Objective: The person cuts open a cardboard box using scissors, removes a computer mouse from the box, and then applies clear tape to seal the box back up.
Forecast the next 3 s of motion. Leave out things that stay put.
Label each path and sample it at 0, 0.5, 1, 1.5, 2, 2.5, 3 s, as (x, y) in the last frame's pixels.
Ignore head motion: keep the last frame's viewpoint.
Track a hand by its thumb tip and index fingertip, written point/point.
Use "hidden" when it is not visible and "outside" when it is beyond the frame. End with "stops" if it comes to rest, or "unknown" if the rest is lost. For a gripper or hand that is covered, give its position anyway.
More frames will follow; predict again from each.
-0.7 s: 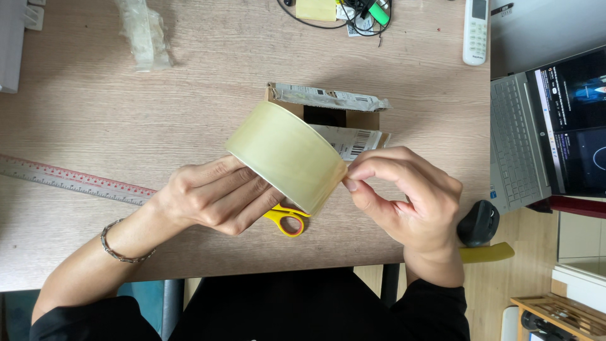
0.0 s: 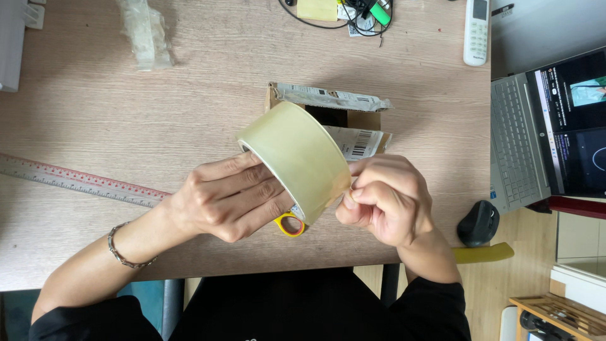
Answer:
roll of clear packing tape: (294, 162) (292, 160) (288, 156) (283, 142) (269, 128) (276, 138) (265, 159)
left hand: (281, 198)/(293, 193) (278, 197)/(294, 193) (268, 186)/(292, 186) (258, 170)/(286, 171) (253, 165)/(276, 163) (288, 199)/(272, 167) (316, 211)/(261, 190)
right hand: (343, 192)/(357, 197) (353, 200)/(363, 185) (353, 195)/(354, 179) (346, 178)/(345, 178) (329, 182)/(353, 140) (350, 207)/(349, 214) (330, 169)/(354, 143)

